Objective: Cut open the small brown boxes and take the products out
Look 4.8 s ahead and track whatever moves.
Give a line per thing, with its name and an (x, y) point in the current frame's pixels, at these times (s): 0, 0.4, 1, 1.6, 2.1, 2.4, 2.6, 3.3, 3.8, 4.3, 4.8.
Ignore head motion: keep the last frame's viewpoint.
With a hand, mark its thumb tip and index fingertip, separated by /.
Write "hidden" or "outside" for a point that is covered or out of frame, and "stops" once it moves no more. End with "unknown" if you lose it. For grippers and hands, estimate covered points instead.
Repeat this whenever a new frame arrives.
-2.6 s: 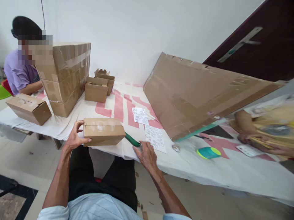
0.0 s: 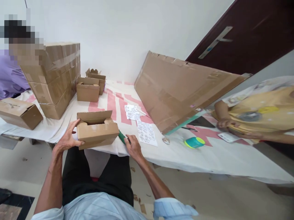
yellow snack box: hidden hidden (100, 132) (100, 132) (100, 132) (100, 132) (99, 130) (98, 122) (100, 108) (93, 83) (95, 94)
left hand: (84, 142)/(81, 119) (84, 141)/(81, 119) (83, 141)/(81, 119) (86, 137)/(81, 119) (86, 137)/(80, 117) (86, 137)/(81, 117) (86, 137)/(81, 116) (84, 132)/(80, 113) (85, 120)/(82, 104) (85, 95)/(81, 89) (90, 103)/(87, 105)
right hand: (125, 138)/(124, 136) (106, 127)/(103, 125) (111, 145)/(106, 146) (110, 132)/(106, 131) (114, 131)/(114, 129) (113, 132)/(111, 129) unknown

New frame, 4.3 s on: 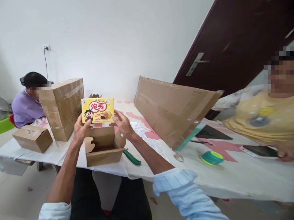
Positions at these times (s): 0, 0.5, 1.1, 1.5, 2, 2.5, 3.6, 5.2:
small brown cardboard box: (105, 149) (105, 149) (105, 149) (105, 149) (105, 149) (108, 144) (95, 114) (95, 114)
green utility knife: (131, 158) (131, 158) (131, 158) (131, 158) (131, 158) (131, 158) (131, 158) (130, 151)
yellow snack box: (98, 111) (99, 118) (102, 105) (101, 106) (89, 117) hidden hidden hidden
left hand: (92, 119)/(88, 113) (96, 125)/(93, 126) (96, 116)/(94, 109) (94, 114)/(92, 109) (86, 123)/(81, 120) unknown
right hand: (111, 115)/(109, 109) (107, 118)/(106, 120) (114, 109)/(111, 103) (116, 114)/(113, 105) (120, 140)/(120, 139) (125, 142)/(128, 144) (111, 131)/(110, 130) (131, 156)/(129, 152)

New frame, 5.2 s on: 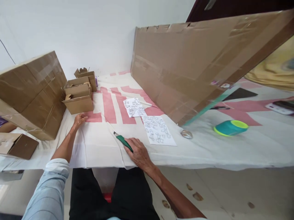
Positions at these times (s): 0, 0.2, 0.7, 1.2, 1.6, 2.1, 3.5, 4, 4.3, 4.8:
green utility knife: (124, 142) (123, 142) (124, 143) (125, 145) (125, 144) (124, 141) (125, 142) (124, 142) (130, 146) (132, 149)
small brown cardboard box: (17, 146) (17, 146) (17, 146) (17, 146) (15, 148) (15, 144) (86, 147) (93, 146) (98, 146) (101, 147)
left hand: (87, 117)/(86, 116) (87, 125)/(87, 122) (88, 150)/(87, 142) (68, 164)/(67, 156) (22, 163)/(28, 145) (14, 146)/(28, 137) (70, 157)/(60, 128) unknown
right hand: (126, 145)/(123, 140) (126, 146)/(122, 140) (128, 146)/(125, 141) (128, 148)/(126, 143) (128, 148)/(126, 143) (128, 145)/(125, 141) (128, 146)/(125, 142) (128, 147)/(126, 142) (129, 149)/(127, 143) (129, 150)/(129, 147)

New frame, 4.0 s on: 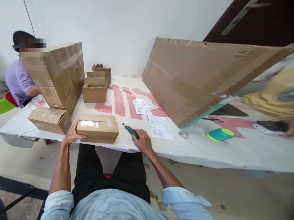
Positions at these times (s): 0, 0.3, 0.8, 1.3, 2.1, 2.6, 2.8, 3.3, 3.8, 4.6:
green utility knife: (131, 131) (135, 135) (137, 137) (131, 137) hidden hidden hidden hidden hidden hidden
small brown cardboard box: (104, 128) (108, 129) (112, 129) (109, 127) (108, 124) stops
right hand: (134, 135)/(132, 131) (134, 137)/(133, 132) (134, 137)/(134, 135) (132, 128)/(129, 124) (103, 124)/(102, 127) (103, 125)/(102, 128) (103, 125)/(101, 126) (104, 124)/(101, 126) (105, 123)/(105, 126) (106, 123)/(104, 125)

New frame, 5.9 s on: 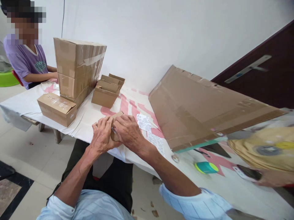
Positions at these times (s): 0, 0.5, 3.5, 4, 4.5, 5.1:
small brown cardboard box: (117, 127) (118, 126) hidden hidden hidden (111, 125)
right hand: (115, 125)/(112, 127) (117, 127)/(117, 132) (164, 144)/(163, 146) (176, 144)/(172, 145) (170, 152)/(166, 151) (139, 138)/(136, 136)

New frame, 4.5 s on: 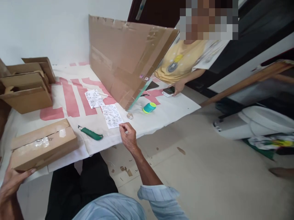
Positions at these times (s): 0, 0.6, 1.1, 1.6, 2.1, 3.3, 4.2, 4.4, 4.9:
green utility knife: (90, 133) (87, 136) hidden hidden hidden (88, 141) (89, 134) (90, 133) (89, 137)
small brown cardboard box: hidden (51, 148) (60, 146) (63, 146) (59, 150) (49, 155) (35, 157) (47, 154) (55, 151)
right hand: (121, 127)/(118, 127) (85, 142)/(84, 139) (87, 144)/(88, 136) (90, 143)/(91, 137) (87, 147)/(87, 138) (79, 154)/(74, 143) (92, 139)/(91, 135) (90, 135)/(88, 135) (91, 139)/(92, 136)

